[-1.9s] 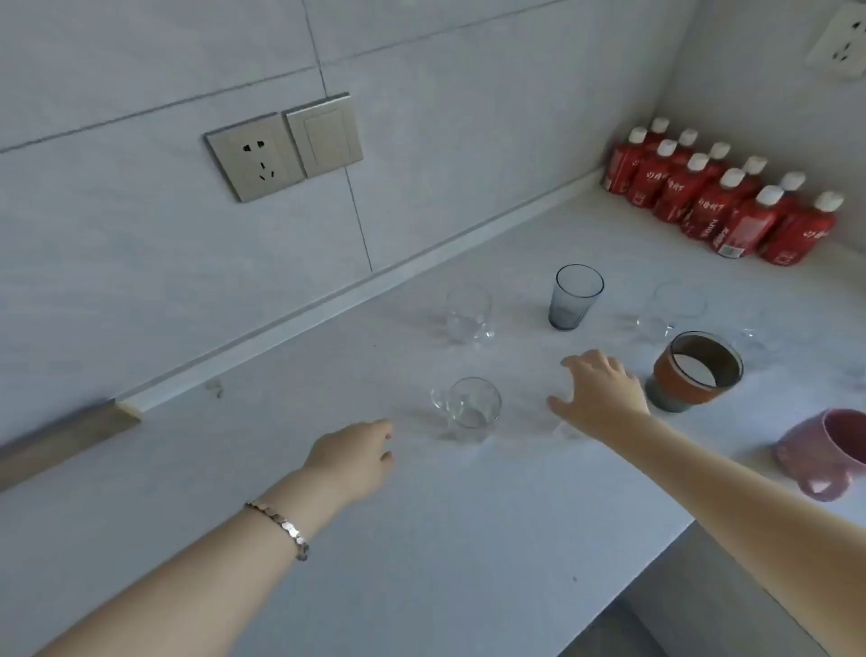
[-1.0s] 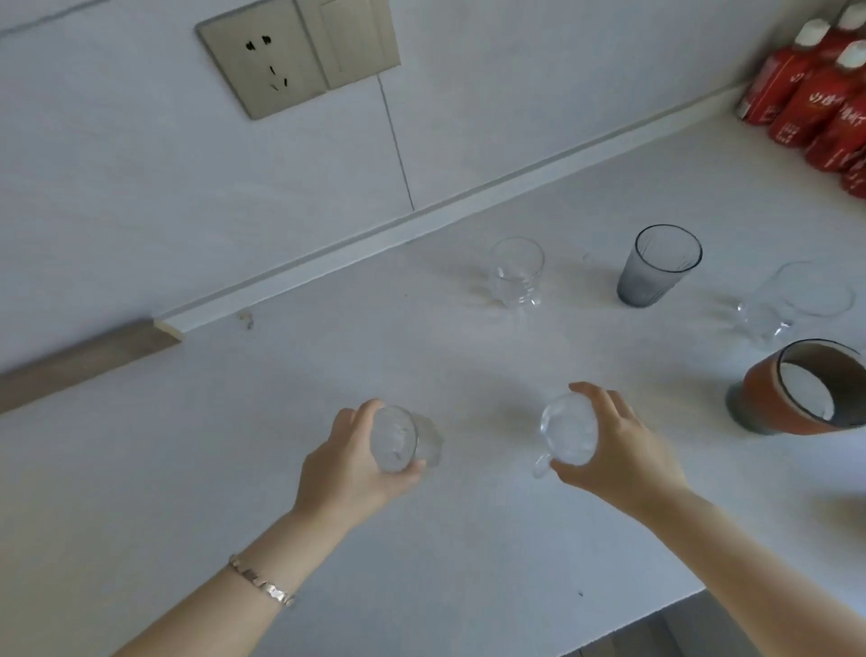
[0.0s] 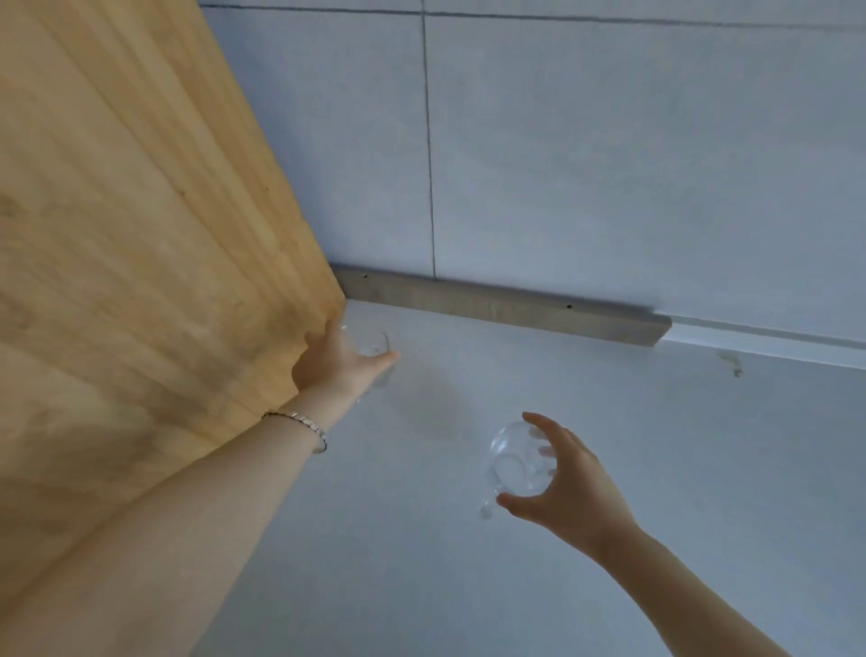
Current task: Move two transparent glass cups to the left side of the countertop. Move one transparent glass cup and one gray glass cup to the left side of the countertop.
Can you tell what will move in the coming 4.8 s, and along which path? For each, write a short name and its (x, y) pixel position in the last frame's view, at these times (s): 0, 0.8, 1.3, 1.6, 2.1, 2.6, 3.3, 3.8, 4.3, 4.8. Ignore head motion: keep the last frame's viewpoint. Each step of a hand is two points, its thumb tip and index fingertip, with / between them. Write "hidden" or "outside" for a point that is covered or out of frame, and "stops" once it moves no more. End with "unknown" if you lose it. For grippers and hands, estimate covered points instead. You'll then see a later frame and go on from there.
clear glass cup with handle: (363, 348) (359, 299) (352, 307) stops
clear glass cup with handle: (521, 461) (412, 313) (397, 307) stops
clear glass cup with handle: outside outside outside outside outside outside outside (650, 449) (476, 329) (455, 311)
gray ribbed glass tumbler: outside outside outside outside outside outside outside (853, 492) (593, 411) (543, 361)
left hand: (400, 351)/(351, 335) (376, 292)/(345, 270) (424, 388)/(413, 397) (633, 467)/(631, 475) outside outside outside (682, 491)/(663, 407) (481, 356)/(481, 293) (460, 331)/(453, 275)
right hand: (495, 503)/(517, 412) (399, 331)/(418, 274) (527, 435)/(527, 413) (777, 546)/(763, 513) outside outside outside (860, 535)/outside (574, 437)/(607, 365) (522, 383)/(553, 320)

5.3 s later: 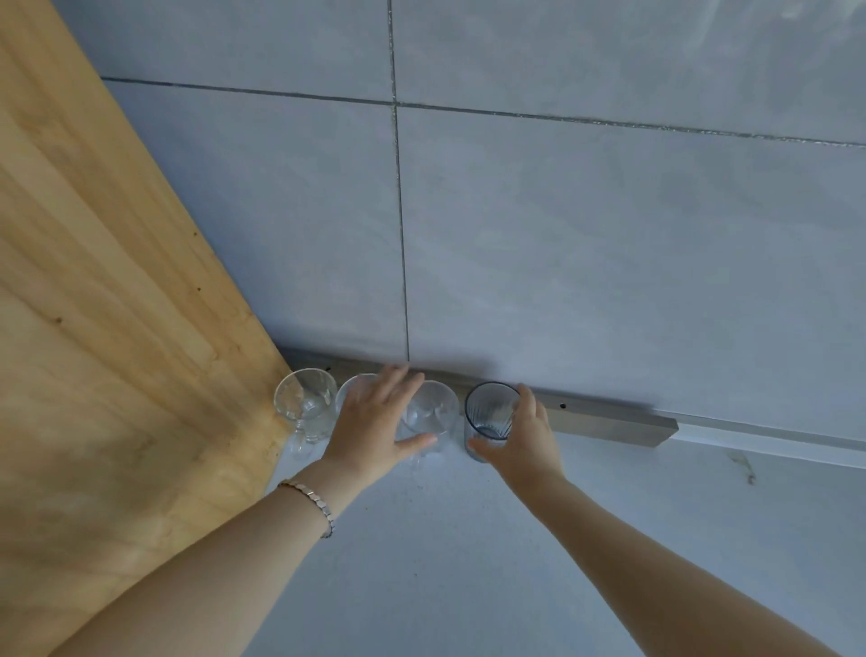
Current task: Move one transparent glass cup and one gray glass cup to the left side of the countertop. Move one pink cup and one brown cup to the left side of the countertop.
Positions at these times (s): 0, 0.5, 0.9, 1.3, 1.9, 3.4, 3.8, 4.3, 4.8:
brown glass cup with orange sleeve: outside outside outside outside outside outside (466, 599) (394, 585) (273, 532)
pink mug: hidden hidden hidden hidden hidden outside (589, 494) (546, 433) (553, 440)
left hand: (433, 430)/(416, 381) (367, 411)/(328, 374) (575, 550)/(567, 576) outside outside outside/(760, 614) (510, 641)/(439, 520) (433, 614)/(367, 511) (303, 554)/(246, 483)
right hand: (470, 439)/(517, 378) (519, 542)/(522, 509) outside/(691, 640) outside unknown

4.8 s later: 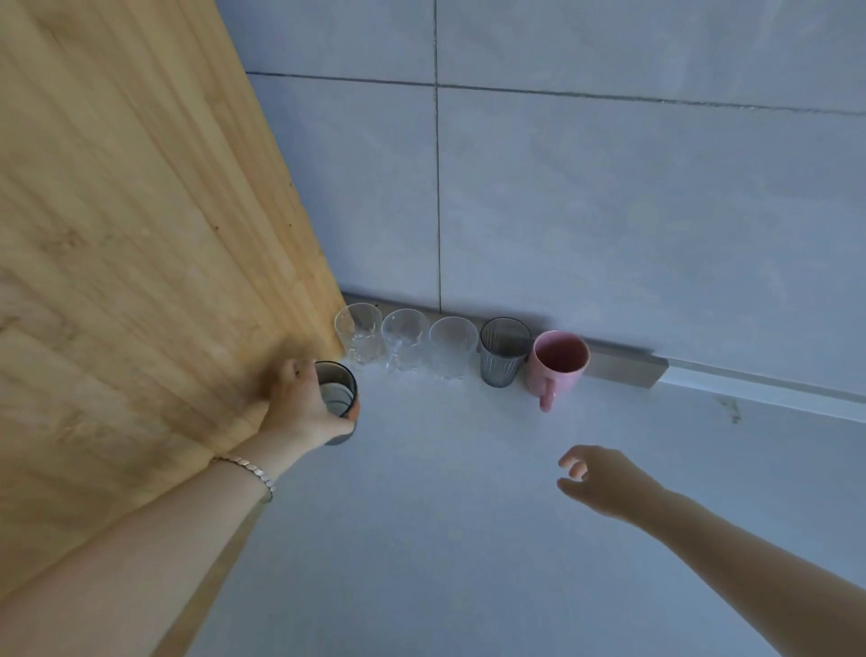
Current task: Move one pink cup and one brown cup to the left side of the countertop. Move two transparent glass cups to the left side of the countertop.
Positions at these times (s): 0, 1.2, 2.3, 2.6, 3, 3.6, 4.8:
brown glass cup with orange sleeve: (336, 398) hidden hidden hidden hidden (319, 389) (319, 389)
clear glass cup with handle: outside outside outside outside outside (743, 580) (387, 403)
clear glass cup with handle: outside outside outside outside outside outside (436, 413)
left hand: (355, 418)/(316, 369) outside outside outside outside outside/(815, 561) (392, 423)/(383, 362)
right hand: (559, 476)/(559, 462) outside outside unknown

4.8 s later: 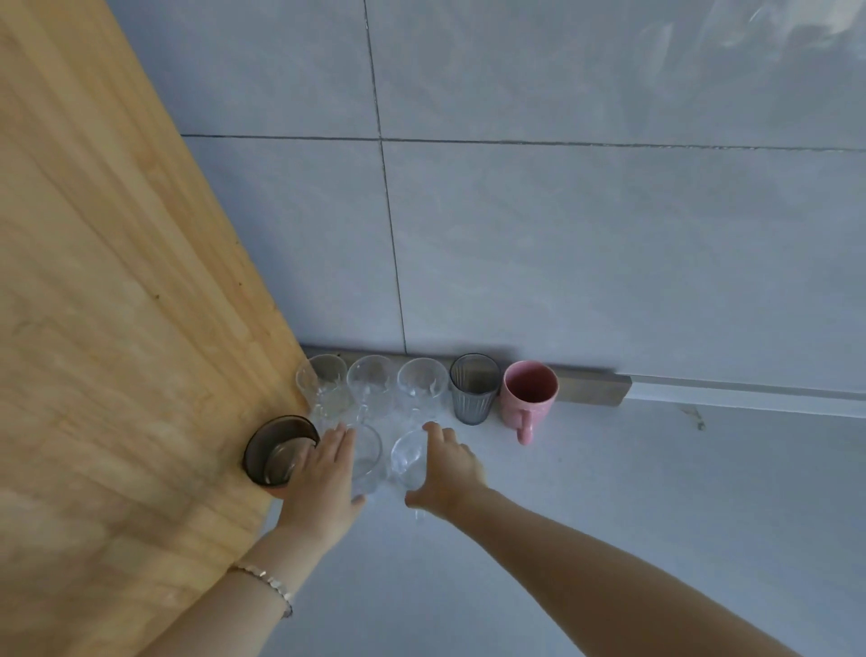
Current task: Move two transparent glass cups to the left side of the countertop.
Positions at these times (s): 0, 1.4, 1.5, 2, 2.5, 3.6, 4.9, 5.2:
clear glass cup with handle: outside outside outside outside outside outside (426, 605) (456, 543)
clear glass mug with black logo: hidden hidden hidden hidden hidden hidden (558, 503) (546, 474)

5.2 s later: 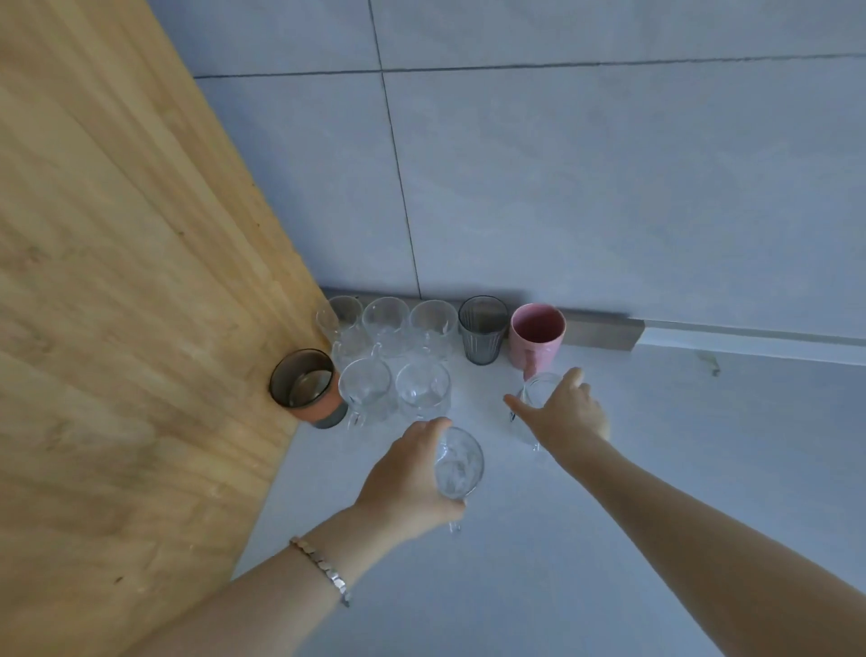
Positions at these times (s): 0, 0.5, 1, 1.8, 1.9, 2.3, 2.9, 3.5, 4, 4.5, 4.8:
clear glass cup with handle: (456, 465) (492, 390) (485, 392) hidden hidden hidden hidden hidden hidden hidden (478, 394)
left hand: (462, 497)/(454, 418) (486, 418)/(489, 357) (486, 409)/(479, 348) outside outside unknown
right hand: (509, 396)/(568, 383) (533, 427)/(565, 399) (516, 427)/(563, 404) outside outside unknown

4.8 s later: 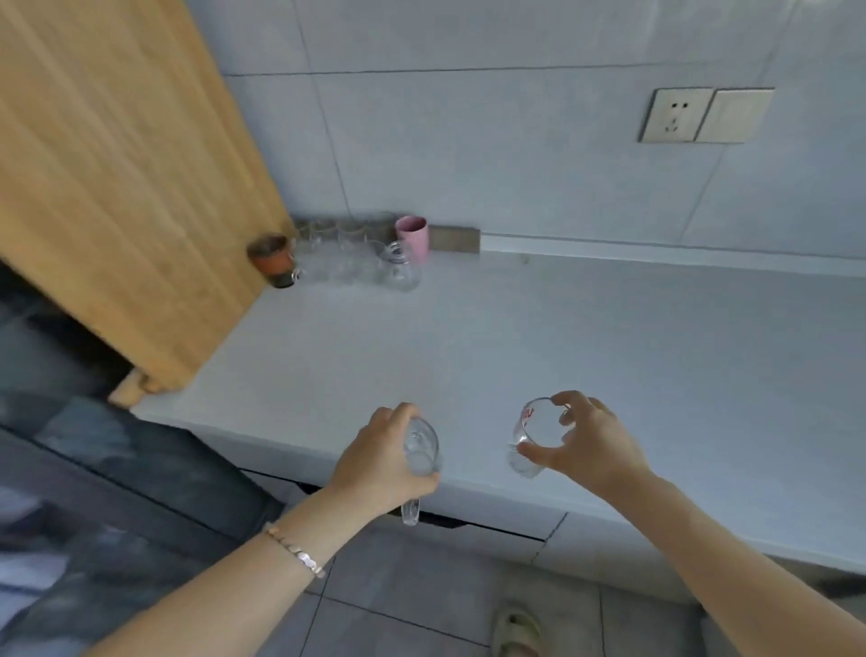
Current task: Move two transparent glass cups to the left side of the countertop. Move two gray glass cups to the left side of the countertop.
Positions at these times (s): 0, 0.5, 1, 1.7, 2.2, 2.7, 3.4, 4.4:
clear glass mug with handle: (419, 451) (281, 342) (255, 286) (248, 278) (223, 264) hidden hidden hidden
clear glass with red print: (539, 435) (384, 307) (322, 280) (261, 270) (266, 282) hidden hidden hidden
left hand: (439, 470)/(422, 413) (298, 354)/(282, 324) (261, 299)/(260, 277) (261, 293)/(256, 262) (271, 268)/(279, 265) (552, 388)/(549, 390) outside unknown
right hand: (516, 445)/(548, 398) (370, 325)/(391, 294) (311, 295)/(341, 274) (261, 293)/(289, 266) (330, 316)/(350, 317) (633, 478)/(656, 481) unknown

